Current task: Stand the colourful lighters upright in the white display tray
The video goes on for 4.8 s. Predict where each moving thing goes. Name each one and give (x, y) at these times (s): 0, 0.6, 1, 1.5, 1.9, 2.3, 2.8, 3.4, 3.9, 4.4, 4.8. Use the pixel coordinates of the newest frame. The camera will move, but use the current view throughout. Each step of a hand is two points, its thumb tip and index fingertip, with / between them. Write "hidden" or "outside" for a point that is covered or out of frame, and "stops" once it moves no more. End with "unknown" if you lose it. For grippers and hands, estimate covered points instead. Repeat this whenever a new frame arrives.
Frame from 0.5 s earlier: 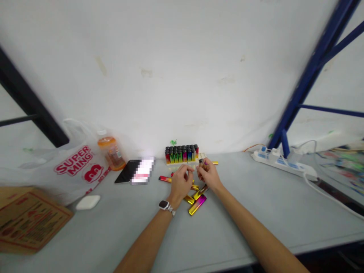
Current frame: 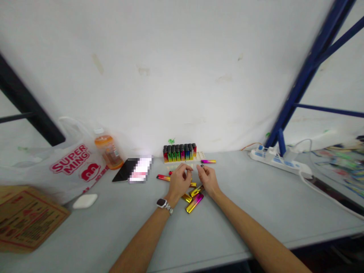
silver and gold lighter: (202, 170) (203, 171) (201, 172) (202, 171) (203, 171) (201, 171) (202, 171) (201, 172) (200, 163) (199, 151) (195, 152)
right hand: (197, 166)/(201, 176) (197, 167)/(200, 177) (197, 168)/(199, 177) (197, 167)/(200, 177) (198, 166)/(201, 177) (198, 169)/(200, 177) (198, 168)/(200, 177) (199, 165)/(200, 166) (200, 161)/(200, 159) (198, 152)/(197, 150) (196, 152)/(194, 150)

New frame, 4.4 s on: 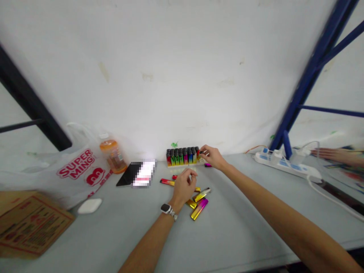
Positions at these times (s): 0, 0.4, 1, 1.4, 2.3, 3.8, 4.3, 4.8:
magenta and gold lighter: (209, 165) (209, 165) (209, 165) (209, 165) (205, 171) (211, 178) stops
right hand: (201, 155)/(200, 153) (200, 155)/(197, 153) (201, 157)/(197, 151) (212, 165)/(206, 158) (202, 174)/(204, 173) (207, 167)/(206, 181) stops

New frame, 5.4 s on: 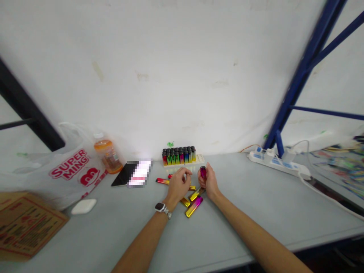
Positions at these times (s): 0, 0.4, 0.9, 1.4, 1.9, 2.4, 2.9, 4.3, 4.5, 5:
magenta and gold lighter: (203, 174) (201, 169) (198, 162) (195, 155) stops
magenta and gold lighter: (194, 207) (194, 207) (194, 207) (194, 207) (194, 207) (194, 207) (194, 207) (194, 180) (195, 179) (193, 176)
magenta and gold lighter: (185, 202) (185, 202) (185, 202) (185, 202) (185, 202) (185, 202) (185, 202) (188, 171) stops
red and gold lighter: (171, 176) (171, 176) (171, 176) (171, 176) (171, 176) (171, 176) (171, 176) (189, 167) stops
silver and gold lighter: (192, 187) (192, 187) (192, 187) (192, 187) (192, 187) (192, 187) (192, 187) (188, 177) stops
left hand: (188, 175)/(191, 176) (188, 175)/(191, 176) (189, 176)/(192, 177) (188, 176)/(191, 176) (188, 176)/(192, 177) (188, 176)/(191, 177) (189, 177)/(192, 178) (183, 167)/(187, 169) (179, 167)/(184, 169) (179, 169)/(180, 168)
right hand: (205, 163)/(200, 177) (199, 164)/(200, 167) (197, 161)/(200, 158) (195, 156)/(195, 154) (195, 153)/(194, 153) (196, 154)/(192, 153) (197, 163)/(193, 148) (199, 184)/(195, 179) (197, 183)/(196, 179) (191, 168)/(189, 168)

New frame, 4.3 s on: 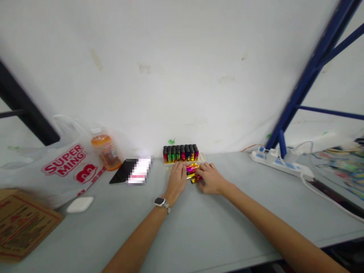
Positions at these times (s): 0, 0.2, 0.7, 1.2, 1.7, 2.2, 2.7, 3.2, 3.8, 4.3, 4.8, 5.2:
magenta and gold lighter: (196, 179) (197, 178) (196, 175) (206, 177) (207, 177) (206, 178) (207, 178) (207, 178) (207, 178) (206, 170) (208, 152) (201, 147)
right hand: (201, 184)/(197, 178) (199, 182)/(198, 178) (194, 167)/(192, 167) (204, 164)/(203, 171) (206, 168)/(204, 179) (205, 170)/(203, 182) (208, 166)/(205, 181) (206, 170)/(204, 180) (206, 169)/(204, 181) (204, 163)/(202, 167) (206, 152)/(207, 149) (200, 147)/(199, 145)

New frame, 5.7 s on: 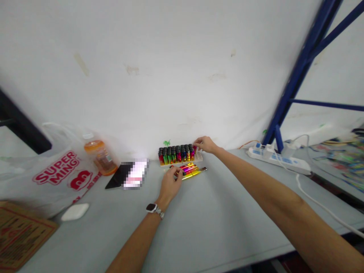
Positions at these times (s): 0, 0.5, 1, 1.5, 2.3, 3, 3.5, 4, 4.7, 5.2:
red and gold lighter: (195, 173) (195, 173) (195, 173) (192, 173) (191, 164) (198, 179) hidden hidden (196, 176) (197, 176)
right hand: (194, 147)/(195, 146) (196, 145)/(194, 145) (199, 153)/(194, 143) (194, 176)/(190, 172) (190, 169)/(191, 167) (198, 167)/(198, 182) unknown

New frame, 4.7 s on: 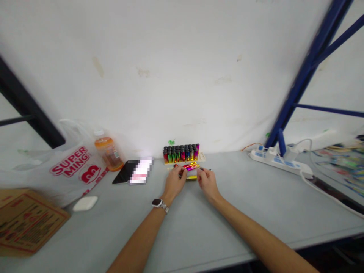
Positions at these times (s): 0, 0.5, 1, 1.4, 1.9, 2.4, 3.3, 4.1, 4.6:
red and gold lighter: (201, 173) (202, 174) (200, 173) (204, 163) (204, 148) (199, 149) stops
left hand: (186, 170)/(187, 173) (186, 170)/(187, 174) (186, 170)/(187, 174) (186, 171)/(187, 174) (186, 171)/(187, 175) (186, 171)/(187, 175) (186, 172)/(187, 175) (187, 172)/(188, 175) (194, 178)/(194, 174)
right hand: (197, 169)/(199, 179) (198, 171)/(199, 179) (195, 169)/(197, 174) (201, 163)/(202, 163) (202, 147)/(201, 143) (197, 147)/(198, 146) (198, 146)/(198, 147) (207, 165)/(201, 151) (204, 181)/(205, 178)

